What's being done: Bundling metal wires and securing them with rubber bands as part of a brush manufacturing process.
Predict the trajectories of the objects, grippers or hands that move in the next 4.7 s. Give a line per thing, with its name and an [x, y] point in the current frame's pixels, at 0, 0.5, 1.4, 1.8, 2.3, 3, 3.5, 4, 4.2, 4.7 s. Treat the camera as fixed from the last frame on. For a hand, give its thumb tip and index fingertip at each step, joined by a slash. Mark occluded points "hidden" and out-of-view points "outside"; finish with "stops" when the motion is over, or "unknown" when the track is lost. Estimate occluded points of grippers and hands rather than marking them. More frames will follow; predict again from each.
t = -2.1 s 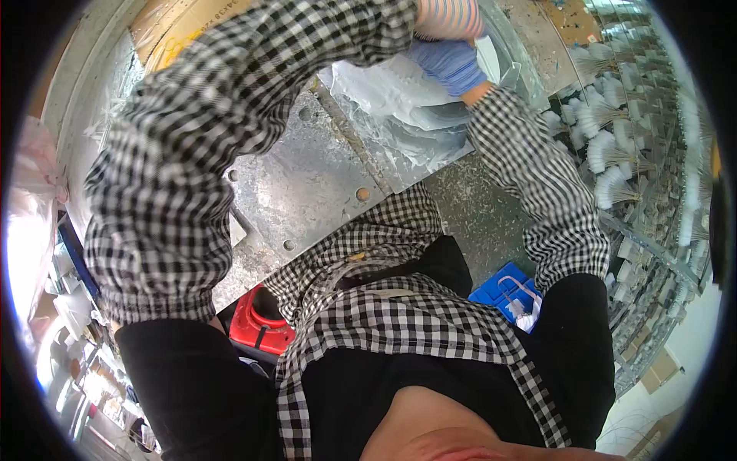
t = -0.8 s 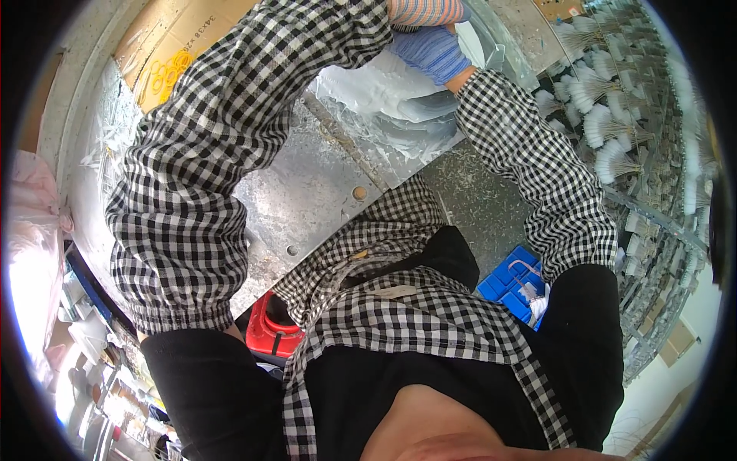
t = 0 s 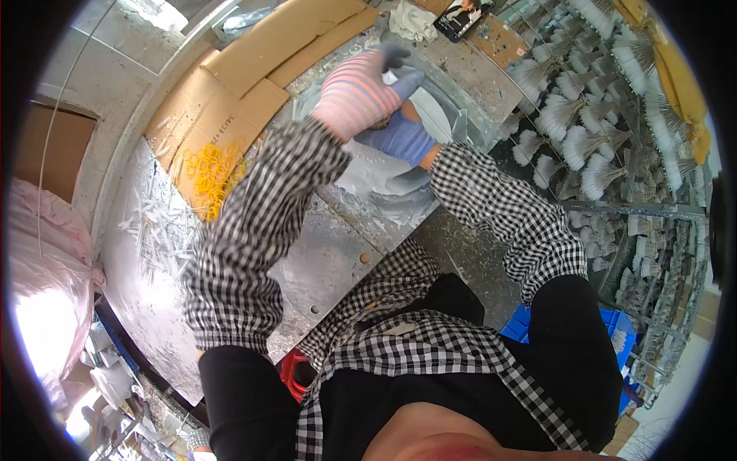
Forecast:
rubber-banded bundle of wire brushes: [382, 120] [320, 270] [301, 266] [325, 262] [330, 255] [332, 242] [284, 228] [307, 205] [313, 196] [317, 179]
left hand: [408, 80]/[393, 62] [284, 244]/[327, 221] [336, 263]/[322, 246] [352, 269]/[344, 244] [354, 267]/[348, 237] [358, 270]/[326, 239] [277, 212]/[262, 183] [299, 170]/[311, 158] [315, 161]/[313, 145] [323, 132]/[330, 121]
right hand: [343, 127]/[344, 104] [305, 258]/[281, 244] [368, 284]/[361, 275] [359, 296]/[350, 245] [358, 293]/[351, 239] [360, 288]/[351, 243] [395, 261]/[385, 235] [350, 225]/[348, 208] [346, 216]/[348, 196] [346, 201]/[348, 174]

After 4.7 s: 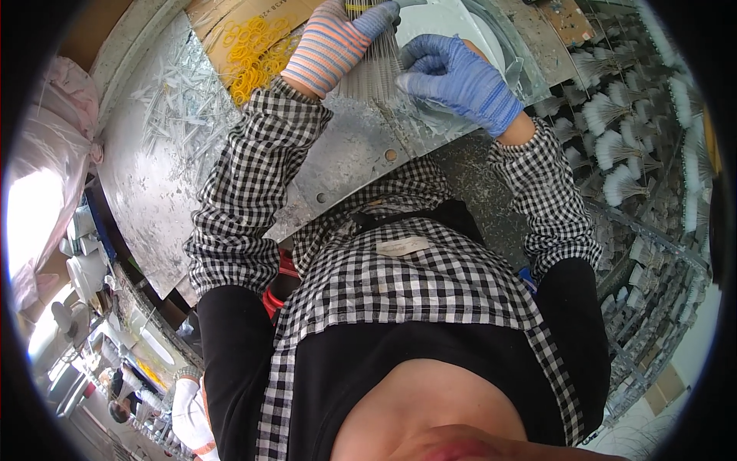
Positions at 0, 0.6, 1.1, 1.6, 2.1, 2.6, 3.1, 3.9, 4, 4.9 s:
rubber-banded bundle of wire brushes: [373, 53] [388, 38] [434, 32] hidden hidden hidden hidden hidden hidden [358, 40]
left hand: [403, 4]/[409, 3] outside [450, 7]/outside [437, 41]/[451, 9] [434, 43]/[446, 13] [444, 2]/outside outside [447, 10]/outside [444, 27]/outside [342, 20]/[350, 8]
right hand: [397, 86]/[404, 64] [391, 52]/[406, 30] [421, 45]/[435, 30] [418, 43]/[427, 27] [420, 48]/[429, 34] [422, 35]/[431, 24] [438, 22]/[449, 8] [423, 38]/[429, 31] [425, 47]/[432, 38] [461, 99]/[469, 83]

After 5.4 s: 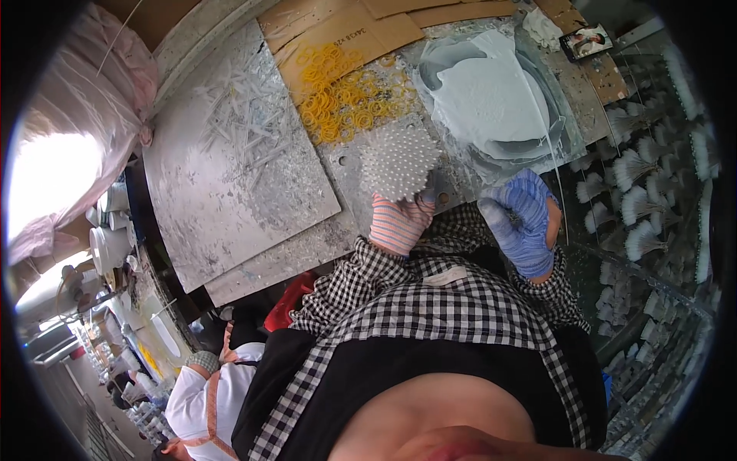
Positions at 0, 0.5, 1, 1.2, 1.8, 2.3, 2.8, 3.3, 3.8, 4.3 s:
rubber-banded bundle of wire brushes: [398, 163] [410, 162] [398, 158] [395, 157] [398, 166] [401, 161] [405, 141] [437, 112] [496, 95] [495, 94]
left hand: [419, 181]/[421, 160] [402, 175]/[414, 158] [404, 173]/[404, 151] [379, 169]/[389, 150] [376, 142]/[399, 138] [403, 157]/[407, 130] [409, 138]/[409, 115] [460, 106]/[456, 76] [490, 100]/[510, 76] [487, 96]/[507, 74]
right hand: [484, 203]/[489, 196] [480, 204]/[485, 196] [478, 203]/[482, 195] [476, 203]/[480, 194] [470, 172]/[476, 161] [430, 173]/[424, 152] [440, 164]/[435, 148] [458, 138]/[455, 111] [482, 107]/[490, 95] [481, 109]/[490, 99]

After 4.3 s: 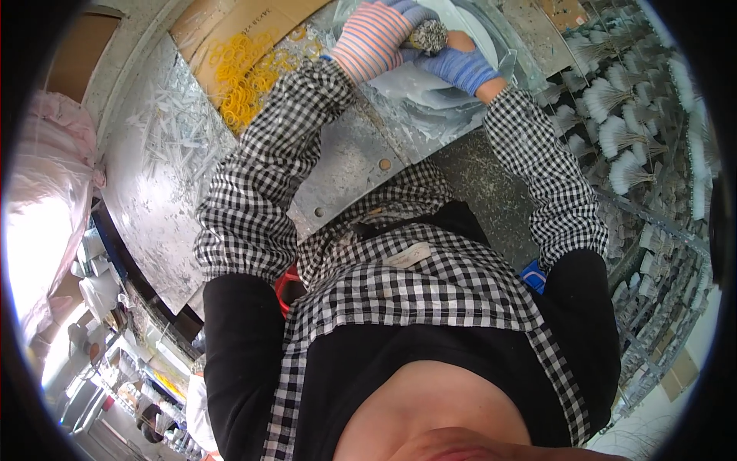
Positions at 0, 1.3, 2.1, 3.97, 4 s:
rubber-banded bundle of wire brushes: [426, 38] [332, 131] [327, 141] [386, 35] [393, 35]
left hand: [416, 42]/[433, 12] [288, 104]/[314, 95] [319, 127]/[314, 76] [410, 51]/[397, 10] [411, 48]/[407, 8]
right hand: [414, 57]/[423, 44] [409, 116]/[414, 104] [356, 142]/[348, 113] [400, 75]/[401, 52] [402, 70]/[402, 51]

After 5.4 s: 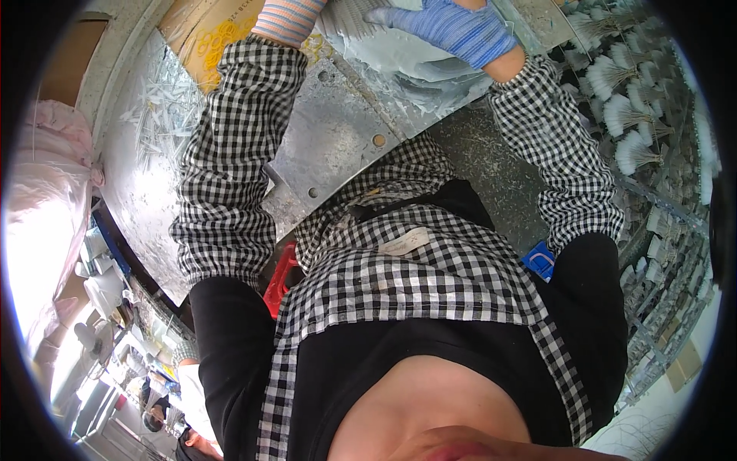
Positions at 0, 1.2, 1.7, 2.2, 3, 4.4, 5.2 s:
rubber-banded bundle of wire brushes: [349, 16] [355, 25] [359, 17] [359, 15] [412, 8] [348, 79] [237, 137]
left hand: outside outside outside outside [402, 18]/outside [327, 207]/[319, 195] [274, 192]/[220, 177]
right hand: [381, 10]/outside [382, 25]/[385, 3] [383, 19]/[386, 4] [377, 15]/outside [395, 21]/[399, 6] [339, 130]/[330, 100] [235, 119]/[240, 147]

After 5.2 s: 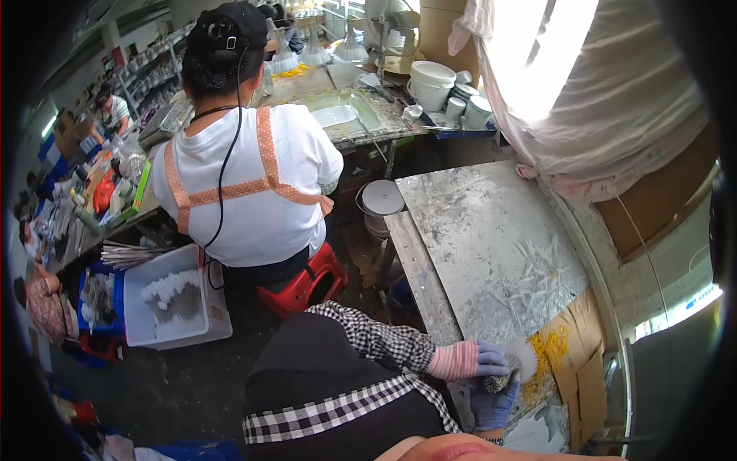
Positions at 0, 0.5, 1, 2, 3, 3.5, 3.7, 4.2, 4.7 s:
rubber-banded bundle of wire brushes: [510, 366] [528, 261] [513, 185] [599, 265] [644, 354] [653, 388] stops
thin wire brush with clear bristles: hidden hidden hidden hidden hidden hidden [493, 313] [478, 311] [484, 295]
thin wire brush with clear bristles: hidden hidden hidden hidden hidden hidden [507, 317] [490, 325] [495, 335]
left hand: [481, 384]/[508, 370] [535, 272]/[536, 256] [502, 183]/[504, 175] [602, 261]/[600, 237] [487, 345]/[496, 338] [491, 304]/[499, 296] [478, 329]/[489, 318] [478, 303]/[487, 308] [478, 291]/[488, 291]
right hand: [520, 372]/[501, 359] [554, 334]/[539, 316] [609, 220]/[607, 207] [604, 263]/[624, 243] [664, 376]/[677, 367] [521, 314]/[523, 301] [514, 328]/[514, 312] [486, 339]/[486, 329] [498, 350]/[501, 342]

